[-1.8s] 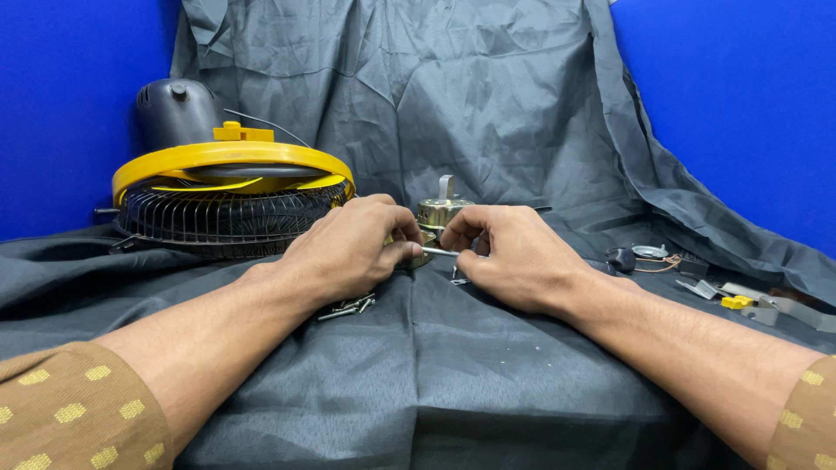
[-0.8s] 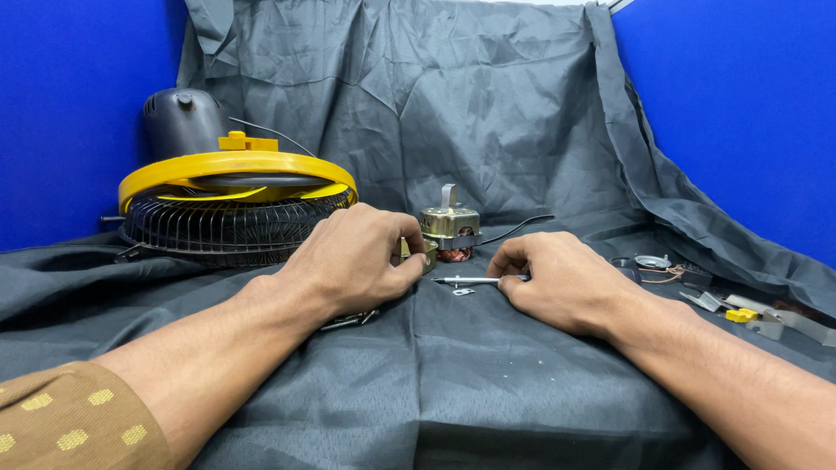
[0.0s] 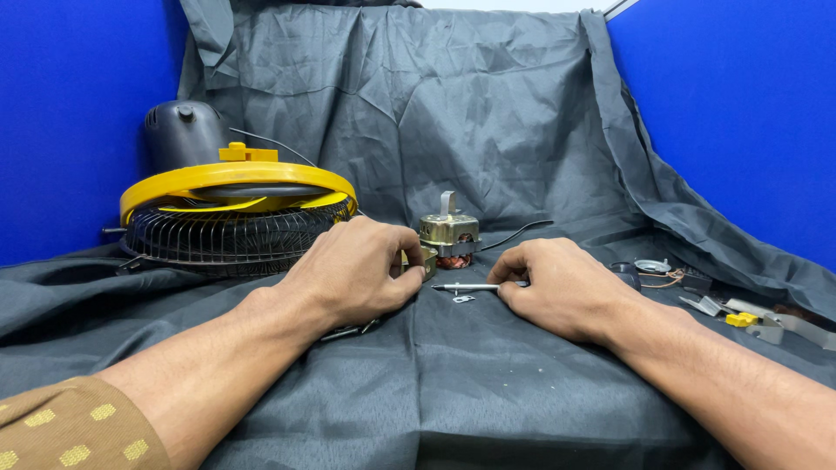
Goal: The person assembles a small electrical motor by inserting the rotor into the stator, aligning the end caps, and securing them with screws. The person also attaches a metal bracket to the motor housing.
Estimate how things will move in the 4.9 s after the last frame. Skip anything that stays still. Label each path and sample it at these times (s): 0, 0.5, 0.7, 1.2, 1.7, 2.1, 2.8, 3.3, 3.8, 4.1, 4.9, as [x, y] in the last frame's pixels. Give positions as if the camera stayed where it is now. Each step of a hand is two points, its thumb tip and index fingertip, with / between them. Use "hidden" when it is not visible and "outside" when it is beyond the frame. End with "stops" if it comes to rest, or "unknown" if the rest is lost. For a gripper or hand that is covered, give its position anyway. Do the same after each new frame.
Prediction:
screwdriver with dark handle: [486, 286] [485, 287] [485, 287] [483, 284] [594, 280] stops
curved yellow plastic bracket: [239, 172] [239, 172] [239, 172] [239, 172] [239, 172] [239, 172] [239, 172] [239, 172] [239, 172] [278, 169] [304, 169]
brass slotted motor end cap: [425, 262] [425, 262] [425, 262] [425, 262] [425, 262] [387, 260] [379, 264] stops
left hand: [417, 274]/[412, 267] [415, 277]/[413, 271] [415, 282]/[415, 274] [408, 241]/[404, 229] [331, 224]/[330, 214] [330, 248]/[325, 228] [327, 263]/[328, 244] [337, 264]/[351, 230] [335, 214]/[336, 203] [292, 171]/[280, 144] [328, 175]/[332, 146]
right hand: [500, 288]/[497, 281] [500, 289]/[495, 282] [500, 289]/[495, 282] [498, 287]/[493, 277] [423, 225]/[418, 223] [419, 262]/[410, 236] [410, 265]/[409, 248] [414, 272]/[414, 262] [417, 267]/[405, 256] [410, 266]/[399, 257] [406, 248]/[402, 237]

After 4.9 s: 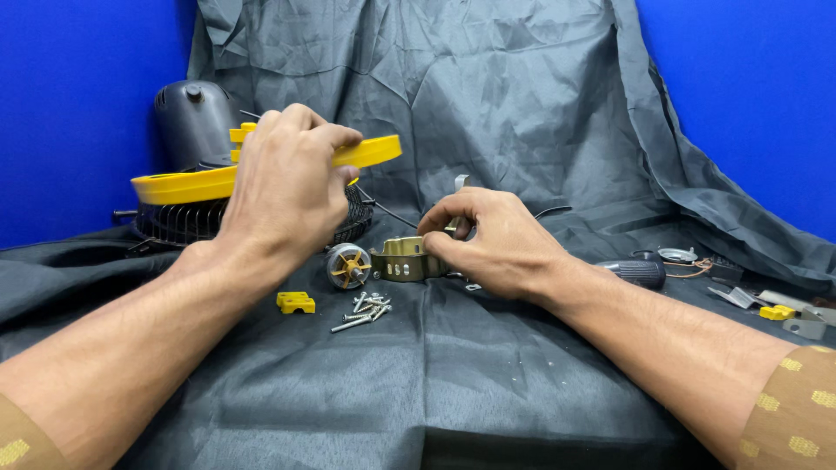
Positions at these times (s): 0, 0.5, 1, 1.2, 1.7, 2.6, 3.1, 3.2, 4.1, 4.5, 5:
curved yellow plastic bracket: [333, 158] [409, 187] [421, 199] [415, 190] [467, 179] [580, 256] stops
large yellow plastic mounting block: [242, 136] [242, 136] [242, 136] [242, 136] [242, 136] [242, 136] [242, 136] [242, 136] [264, 141] [269, 142] [376, 217]
left hand: [352, 167]/[356, 137] [400, 202]/[427, 170] [402, 207]/[426, 181] [382, 182]/[387, 153] [378, 54]/[391, 15] [423, 253]/[416, 253] [364, 221]/[362, 212] [358, 225]/[359, 213] [298, 191]/[283, 157] [282, 146]/[257, 114] [384, 236]/[368, 199]
right hand: [431, 241]/[427, 229] [457, 201]/[461, 155] [439, 203]/[438, 189] [445, 198]/[448, 182] [490, 190]/[499, 178] [433, 248]/[433, 245] [398, 226]/[397, 219] [388, 228]/[386, 219] [345, 225]/[349, 216] [357, 218]/[360, 209] [391, 233]/[398, 191]

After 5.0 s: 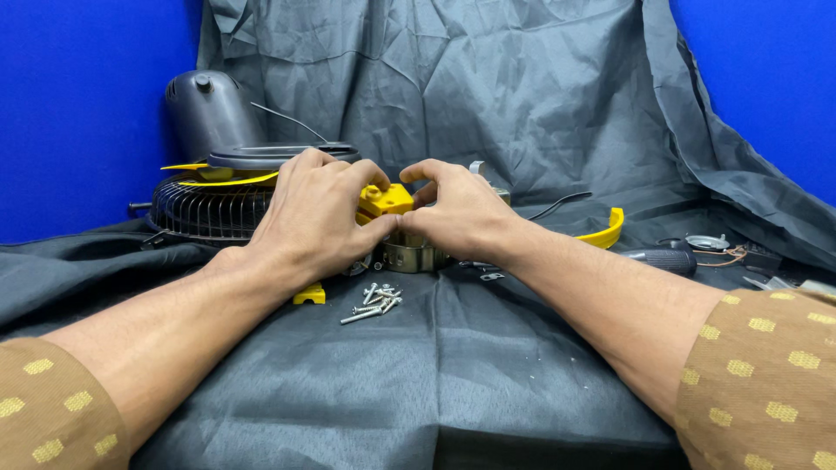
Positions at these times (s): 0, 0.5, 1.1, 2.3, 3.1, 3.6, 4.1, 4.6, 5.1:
large yellow plastic mounting block: [385, 201] [394, 213] [388, 217] [398, 218] [500, 261] stops
copper-wound stator with brass cap: [496, 195] [496, 195] [496, 195] [496, 195] [496, 195] [496, 195] [471, 205] [450, 172] [411, 172]
black fan grille with stacked fan parts: [229, 210] [229, 210] [290, 208] [303, 195] [246, 216] stops
left hand: [394, 221]/[378, 185] [376, 205]/[367, 186] [291, 246]/[328, 165] [317, 213]/[320, 149] [393, 227]/[395, 213] [392, 236]/[402, 221] [399, 230]/[411, 214] [423, 188]/[402, 141] [374, 123]/[417, 145]
right hand: [401, 219]/[408, 177] [379, 230]/[393, 197] [387, 221]/[408, 192] [395, 221]/[406, 190] [479, 257]/[496, 247] [459, 212]/[455, 207] [455, 213]/[497, 183] [437, 150]/[465, 152] [434, 117]/[411, 176]

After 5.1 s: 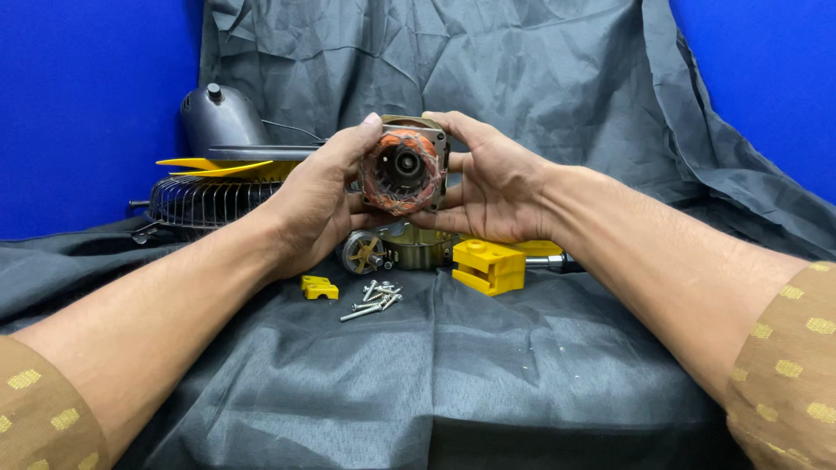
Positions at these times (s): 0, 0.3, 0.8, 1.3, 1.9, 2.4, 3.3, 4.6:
copper-wound stator with brass cap: [405, 166] [403, 167] [430, 168] [440, 156] [434, 188] [438, 177] [433, 178] [442, 164]
silver rotor with shaft: [362, 252] [362, 252] [362, 252] [362, 252] [370, 244] [353, 192] [304, 132] [339, 68]
left hand: [368, 118]/[411, 141] [378, 113]/[402, 144] [368, 186]/[364, 135] [339, 218]/[374, 200] [403, 272]/[397, 235] [367, 170]/[350, 167] [250, 86]/[289, 114] [298, 5]/[297, 37]
right hand: [428, 113]/[405, 172] [433, 105]/[403, 177] [441, 118]/[435, 165] [456, 108]/[441, 138] [437, 143]/[427, 174] [448, 129]/[442, 169] [446, 165]/[430, 162] [463, 118]/[441, 177]

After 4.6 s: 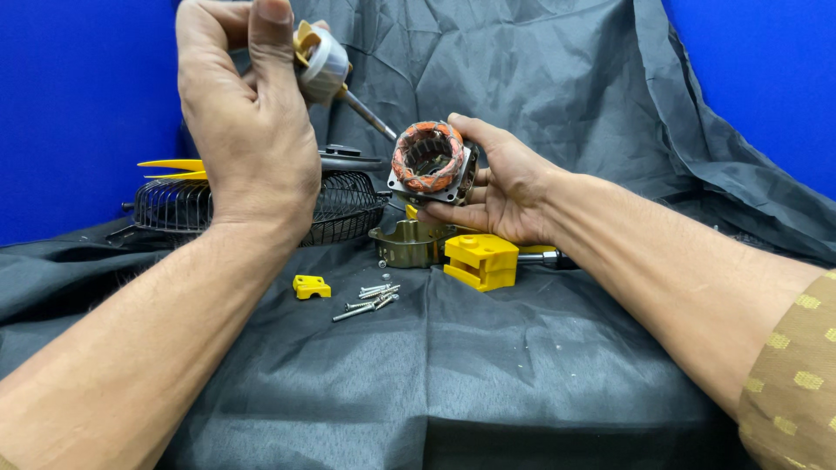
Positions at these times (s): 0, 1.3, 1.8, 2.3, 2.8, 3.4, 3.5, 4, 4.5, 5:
copper-wound stator with brass cap: [432, 162] [448, 171] [465, 151] [432, 121] [469, 105] [467, 125] [460, 129] [434, 136] [436, 136] [432, 150]
silver rotor with shaft: [323, 65] [431, 154] [424, 157] [412, 180] [393, 174] [385, 137] [388, 140] [381, 192] [433, 199] [436, 185]
left hand: [281, 2]/[282, 35] [434, 133]/[415, 124] [397, 151]/[404, 159] [393, 154]/[415, 170] [391, 151]/[401, 162] [367, 104]/[389, 125] [365, 114]/[396, 134] [356, 135]/[389, 148] [445, 178]/[387, 124] [436, 157]/[359, 127]
right hand: [455, 116]/[434, 175] [460, 123]/[438, 181] [473, 117]/[477, 151] [429, 145]/[469, 83] [480, 95]/[473, 84] [475, 122]/[461, 109] [467, 136]/[462, 103] [438, 155]/[448, 97] [459, 93]/[424, 131] [442, 119]/[427, 146]

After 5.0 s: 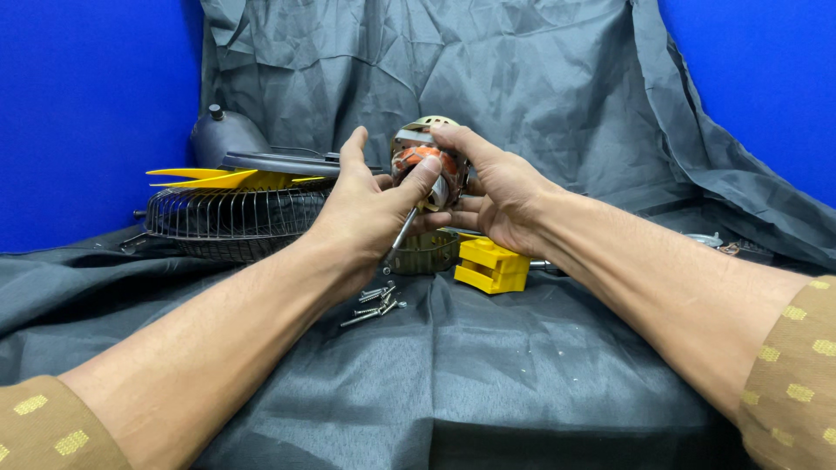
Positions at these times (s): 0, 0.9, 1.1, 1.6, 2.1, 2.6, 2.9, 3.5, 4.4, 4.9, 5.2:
copper-wound stator with brass cap: [428, 157] [431, 172] [431, 174] [432, 144] [437, 134] [422, 128] [423, 142] [418, 145] [439, 164] [443, 168] [435, 167]
silver rotor with shaft: [432, 192] [419, 186] [417, 190] [419, 187] [412, 178] hidden hidden hidden [429, 167] [442, 168] [434, 168]
left hand: [432, 165]/[355, 134] [413, 198]/[379, 130] [411, 197]/[383, 130] [426, 187]/[388, 176] [414, 182]/[371, 124] [405, 193]/[366, 127] [404, 188]/[358, 136] [399, 195]/[363, 137] [445, 174]/[397, 148] [462, 215]/[400, 121] [458, 207]/[409, 149]
right hand: [438, 127]/[424, 152] [437, 134]/[417, 165] [439, 143]/[433, 170] [433, 149]/[454, 123] [440, 149]/[446, 100] [422, 152]/[426, 103] [442, 118]/[429, 125] [432, 108]/[421, 132] [449, 127]/[424, 170] [461, 122]/[429, 189] [473, 122]/[424, 195]

